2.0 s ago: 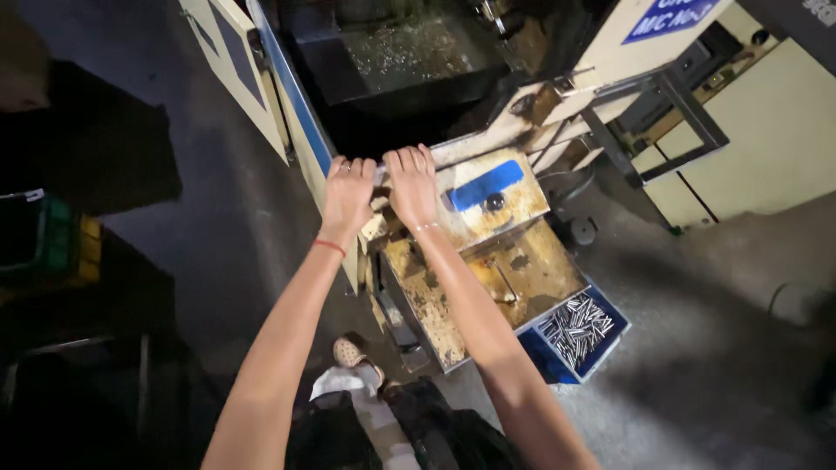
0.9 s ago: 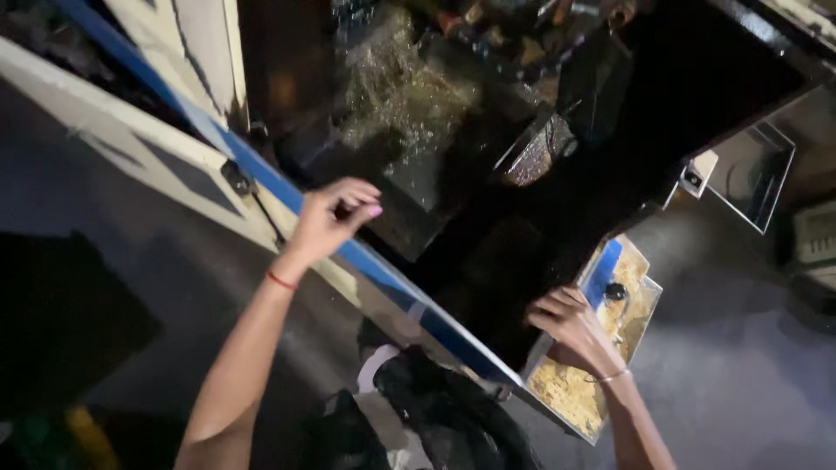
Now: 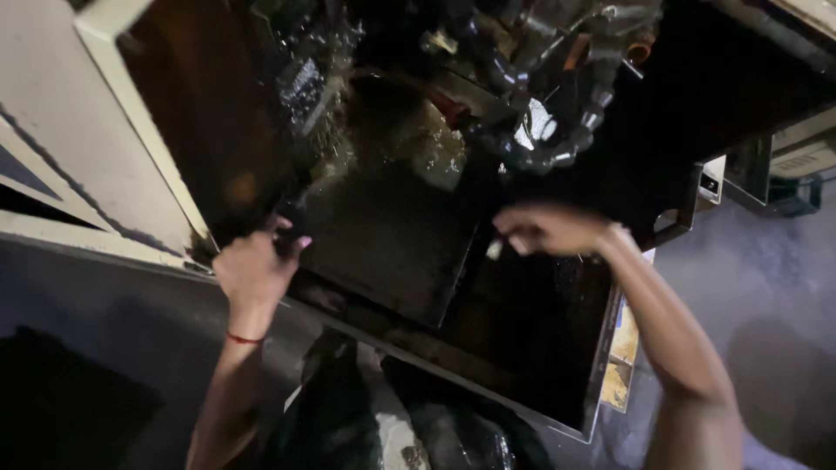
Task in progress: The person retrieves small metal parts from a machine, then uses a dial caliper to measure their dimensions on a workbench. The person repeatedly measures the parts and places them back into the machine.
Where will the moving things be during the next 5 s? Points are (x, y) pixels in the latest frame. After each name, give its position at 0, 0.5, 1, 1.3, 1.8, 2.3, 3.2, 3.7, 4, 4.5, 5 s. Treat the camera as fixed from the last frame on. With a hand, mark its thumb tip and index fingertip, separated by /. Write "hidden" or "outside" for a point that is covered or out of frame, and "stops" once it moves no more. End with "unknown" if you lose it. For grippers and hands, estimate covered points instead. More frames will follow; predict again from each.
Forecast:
small metal pin: hidden hidden (526, 328) outside outside outside outside outside outside outside outside
left hand: (307, 239)/(284, 225) (291, 232)/(269, 225) (290, 261)/(282, 244) outside outside outside outside outside outside outside outside
right hand: (514, 245)/(491, 220) (421, 160)/(424, 148) (518, 340)/(525, 320) outside outside outside outside outside outside outside outside

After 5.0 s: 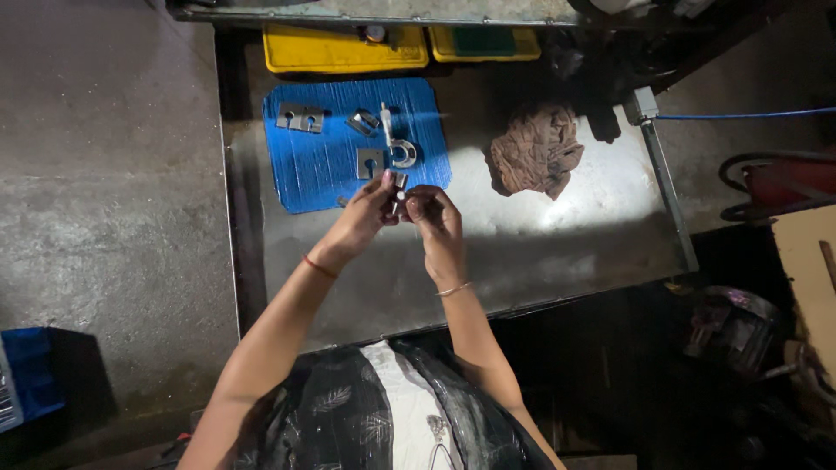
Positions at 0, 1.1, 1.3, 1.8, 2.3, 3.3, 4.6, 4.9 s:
small metal pin: (400, 198) (420, 210) (431, 217) (421, 182) (388, 218) (323, 289) (317, 321) (311, 318)
dial caliper: hidden hidden hidden hidden hidden (372, 107) (370, 248) (359, 245)
small slotted steel gauge: (397, 184) (422, 195) (429, 203) (343, 161) (332, 160) stops
left hand: (390, 167)/(403, 182) (413, 177)/(419, 191) (421, 184)/(429, 196) (356, 149)/(342, 130) (293, 225)/(300, 218) (327, 271)/(331, 260) (319, 334)/(297, 307) (311, 332)/(289, 307)
right hand: (411, 200)/(411, 194) (432, 204)/(418, 213) (444, 214)/(436, 217) (408, 177)/(409, 172) (310, 20)/(329, 5) (360, 119)/(387, 112) (383, 269)/(384, 222) (379, 270)/(368, 222)

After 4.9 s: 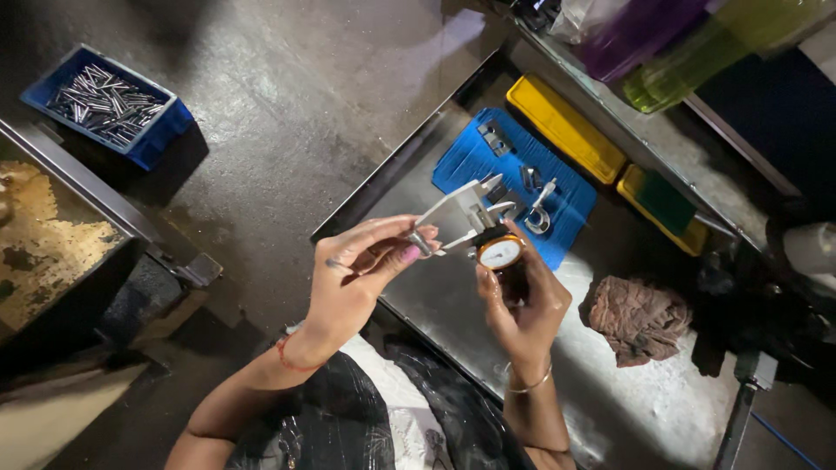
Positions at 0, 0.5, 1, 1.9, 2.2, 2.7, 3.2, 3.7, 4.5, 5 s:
small metal pin: (421, 243) (413, 249) (405, 251) (406, 248) (403, 248) (393, 248) (401, 256) (412, 261) (402, 251) (413, 260)
dial caliper: (489, 235) (481, 232) (473, 237) (471, 233) (470, 232) (459, 231) (466, 234) (476, 239) stops
left hand: (411, 251)/(417, 222) (404, 255)/(409, 225) (410, 263)/(407, 230) (401, 257)/(404, 222) (399, 258)/(403, 220) (397, 262)/(392, 230) (397, 266)/(399, 233) (406, 272)/(409, 238) (404, 264)/(400, 232) (409, 268)/(413, 233)
right hand: (482, 265)/(511, 225) (489, 266)/(512, 224) (480, 267)/(506, 239) (473, 268)/(494, 235) (469, 263)/(483, 250) (464, 264)/(479, 249) (470, 276)/(487, 238) (476, 275)/(491, 252) (471, 266)/(483, 261) (475, 274)/(483, 253)

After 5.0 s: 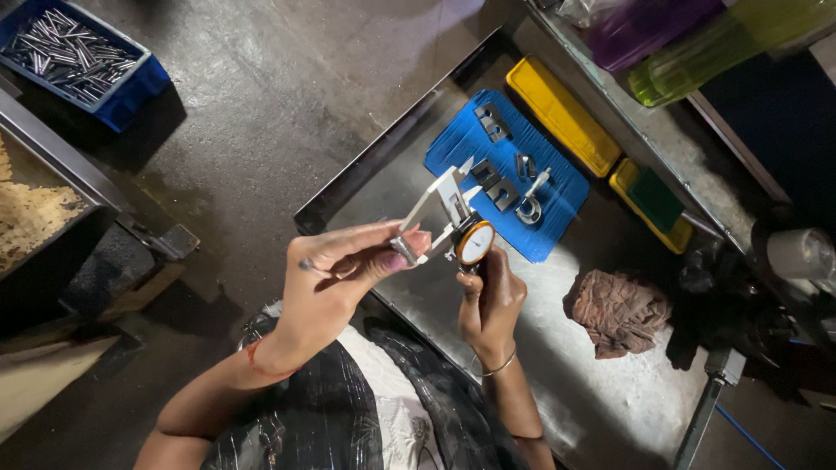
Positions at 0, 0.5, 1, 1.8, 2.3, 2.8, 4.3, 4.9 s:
small metal pin: (404, 251) (411, 253) (399, 237) (396, 234) (404, 233) (409, 233) hidden hidden
dial caliper: (466, 227) (474, 226) (465, 219) (465, 217) (471, 216) (473, 217) outside hidden
left hand: (398, 260)/(405, 222) (404, 262)/(413, 224) (398, 253)/(402, 213) (390, 242)/(394, 211) (396, 243)/(404, 213) (397, 243)/(406, 212) unknown
right hand: (467, 267)/(475, 245) (473, 257)/(481, 251) (469, 247)/(480, 253) (465, 256)/(479, 234) (469, 246)/(478, 249) (474, 248)/(487, 256) outside unknown

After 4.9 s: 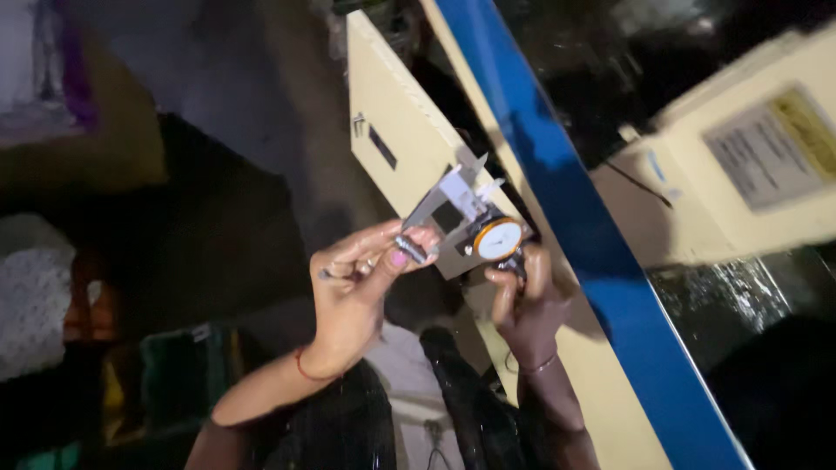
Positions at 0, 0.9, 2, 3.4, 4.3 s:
small metal pin: (410, 248) outside outside outside outside
dial caliper: (486, 225) outside outside outside outside
left hand: (402, 252)/(404, 222) outside outside outside outside
right hand: (498, 266)/(512, 259) (394, 12)/(426, 10) (421, 15)/outside (410, 2)/outside (404, 23)/(426, 19)

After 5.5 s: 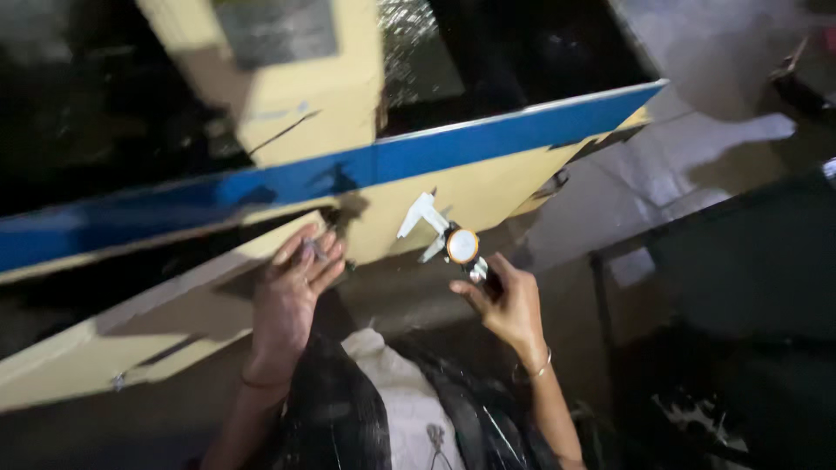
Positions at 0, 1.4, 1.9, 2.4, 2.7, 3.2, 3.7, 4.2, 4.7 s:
small metal pin: (313, 248) (374, 101) (365, 92) (470, 56) (578, 22) (623, 9) (624, 11) (622, 15) (616, 26)
dial caliper: (452, 236) (568, 78) (561, 78) (569, 51) (619, 10) (642, 15) (639, 20) (635, 21) (631, 30)
left hand: (301, 253)/(313, 228) (377, 104)/(367, 92) (367, 92)/(354, 79) (469, 59)/(460, 43) (575, 22)/(571, 7) (618, 9)/outside (613, 17)/outside (614, 22)/outside (618, 32)/(610, 16)
right hand: (455, 285)/(481, 281) (598, 84)/(600, 66) (594, 81)/(592, 64) (586, 74)/(591, 57) (629, 38)/(635, 27) (650, 42)/(659, 19) (649, 44)/(653, 33) (640, 40)/(644, 49) (636, 54)/(648, 58)

